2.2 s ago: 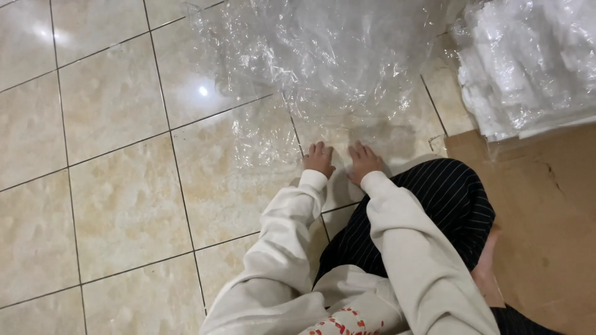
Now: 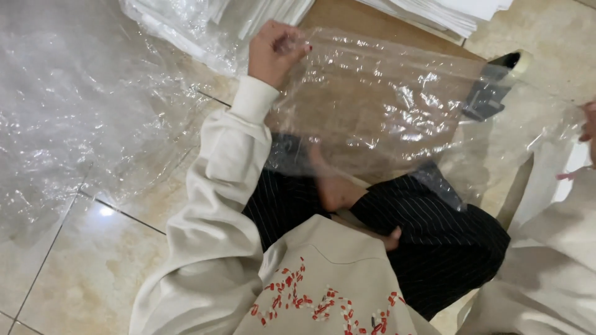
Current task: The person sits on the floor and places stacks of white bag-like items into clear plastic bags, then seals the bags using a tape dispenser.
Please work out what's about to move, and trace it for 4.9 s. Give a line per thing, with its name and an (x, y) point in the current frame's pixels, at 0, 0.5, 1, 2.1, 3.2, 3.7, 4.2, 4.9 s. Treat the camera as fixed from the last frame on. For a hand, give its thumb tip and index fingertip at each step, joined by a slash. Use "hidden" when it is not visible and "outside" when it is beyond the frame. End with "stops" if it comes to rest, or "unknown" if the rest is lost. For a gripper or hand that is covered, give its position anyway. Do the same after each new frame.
clear plastic bag: (410, 112) (429, 78) hidden (366, 109) (373, 117) (368, 115) (364, 110) (361, 113)
left hand: (308, 49)/(301, 41) (310, 103)/(295, 52) (401, 156)/(382, 104) (316, 107)/(299, 93) (311, 160)/(308, 167) (316, 160)/(311, 168) (360, 203)/(354, 192) (344, 166)/(344, 165)

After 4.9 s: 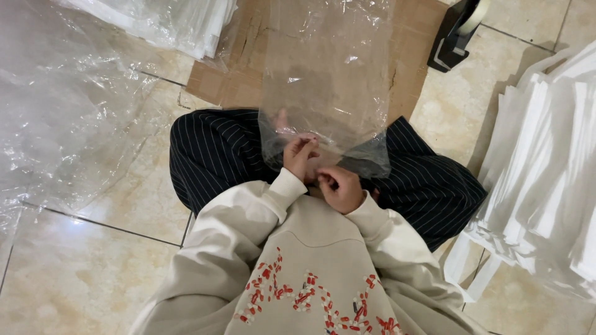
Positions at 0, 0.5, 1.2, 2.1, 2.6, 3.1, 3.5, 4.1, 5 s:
left hand: (315, 139)/(315, 138) (309, 136)/(310, 137) (316, 136)/(318, 136) (311, 141)/(312, 141) (302, 134)/(303, 136) (300, 139)/(300, 141) (311, 137)/(302, 132) (308, 134)/(302, 139) (313, 138)/(311, 142)
right hand: (322, 175)/(318, 170) (329, 118)/(311, 116) (333, 104)/(315, 114) (320, 113)/(320, 117) (320, 111)/(319, 117) (317, 112)/(316, 118) (316, 111)/(314, 119) (313, 122)/(314, 122) (318, 118)/(319, 120)

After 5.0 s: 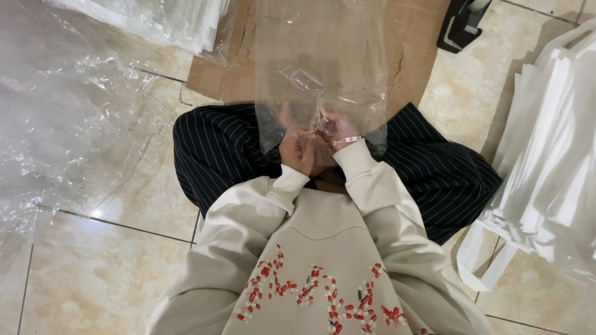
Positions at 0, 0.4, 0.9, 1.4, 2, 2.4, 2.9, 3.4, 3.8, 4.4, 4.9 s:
clear plastic bag: (320, 70) (319, 70) (320, 70) (327, 72) (324, 71) (324, 73) (341, 76) (335, 77) stops
left hand: (315, 132)/(313, 136) (314, 137)/(313, 136) (314, 134)/(315, 129) (307, 126)/(312, 119) (261, 102)/(303, 88) (301, 107)/(318, 106) (334, 115)/(335, 113) (322, 113)/(326, 113) (324, 112)/(327, 115) (320, 109)/(321, 114) (321, 104)/(324, 115)
right hand: (321, 109)/(322, 111) (318, 110)/(319, 112) (313, 138)/(321, 127) (341, 134)/(342, 133) (352, 124)/(349, 132) (354, 124)/(346, 128) (342, 127)/(336, 131) (342, 124)/(337, 133) (342, 124)/(342, 133) (347, 122)/(347, 124) (337, 125)/(340, 132)

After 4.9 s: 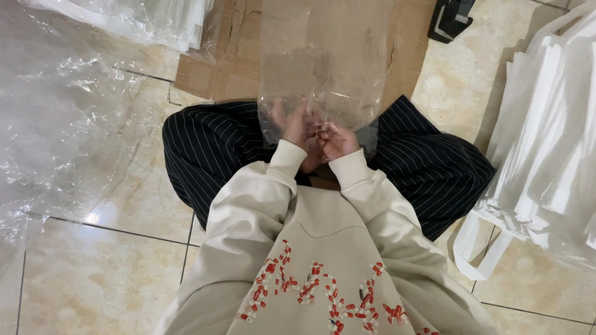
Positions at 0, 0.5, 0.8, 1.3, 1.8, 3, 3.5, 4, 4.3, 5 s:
left hand: (311, 100)/(315, 110) (312, 102)/(316, 115) (303, 99)/(314, 111) (302, 95)/(311, 96) (295, 109)/(313, 108) (376, 180)/(363, 154) outside outside outside outside
right hand: (329, 121)/(332, 128) (326, 120)/(323, 127) (334, 117)/(331, 126) (333, 131)/(331, 130) (361, 120)/(352, 122) (348, 147)/(352, 124) (455, 55)/(447, 30) outside outside outside

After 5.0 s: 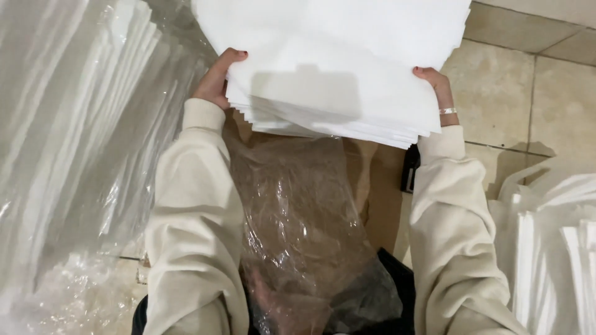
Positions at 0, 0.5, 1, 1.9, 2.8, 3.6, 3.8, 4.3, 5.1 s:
clear plastic bag: (303, 233) (303, 233) (303, 233) (303, 233) (303, 233) (303, 233) (303, 233) (287, 200) (295, 202)
stack of white fabric bags: (335, 61) (442, 214) (422, 329) (383, 291) (418, 322) (422, 319) (429, 305) (406, 301) outside
left hand: (246, 54)/(250, 55) (309, 267)/(296, 191) (360, 332)/(361, 277) (340, 285)/(317, 257) outside outside outside (330, 287)/(321, 279) (334, 310)/(337, 299)
right hand: (414, 72)/(416, 73) (568, 329)/(563, 325) outside (444, 295)/(439, 269) (477, 325)/(472, 298) (475, 324)/(478, 286) outside/(491, 291) outside/(488, 292) outside

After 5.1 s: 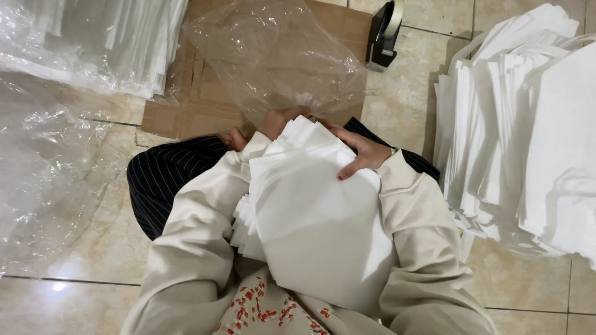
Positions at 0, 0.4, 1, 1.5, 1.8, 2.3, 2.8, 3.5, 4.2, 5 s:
clear plastic bag: (275, 61) (263, 57) (261, 63) (252, 65) (289, 64) (302, 70) (307, 69) (284, 80) (248, 81) (314, 67)
stack of white fabric bags: (317, 214) (319, 213) (322, 202) (333, 195) (334, 191) (334, 192) (337, 194) (353, 186) (358, 182) (357, 180)
left hand: (308, 120)/(310, 111) (261, 87)/(256, 87) (281, 124)/(285, 127) (296, 139)/(295, 138) (266, 141)/(262, 142) (268, 143)/(266, 137) (274, 144)/(273, 150) (268, 173)/(266, 170) (307, 166)/(301, 153) (306, 146)/(256, 122)
right hand: (337, 179)/(316, 136) (337, 179)/(320, 142) (342, 162)/(329, 128) (346, 150)/(340, 129) (360, 149)/(356, 127) (353, 151)/(361, 123) (363, 154)/(367, 138) (386, 155)/(394, 154) (394, 145)/(401, 149) (398, 154)/(403, 147)

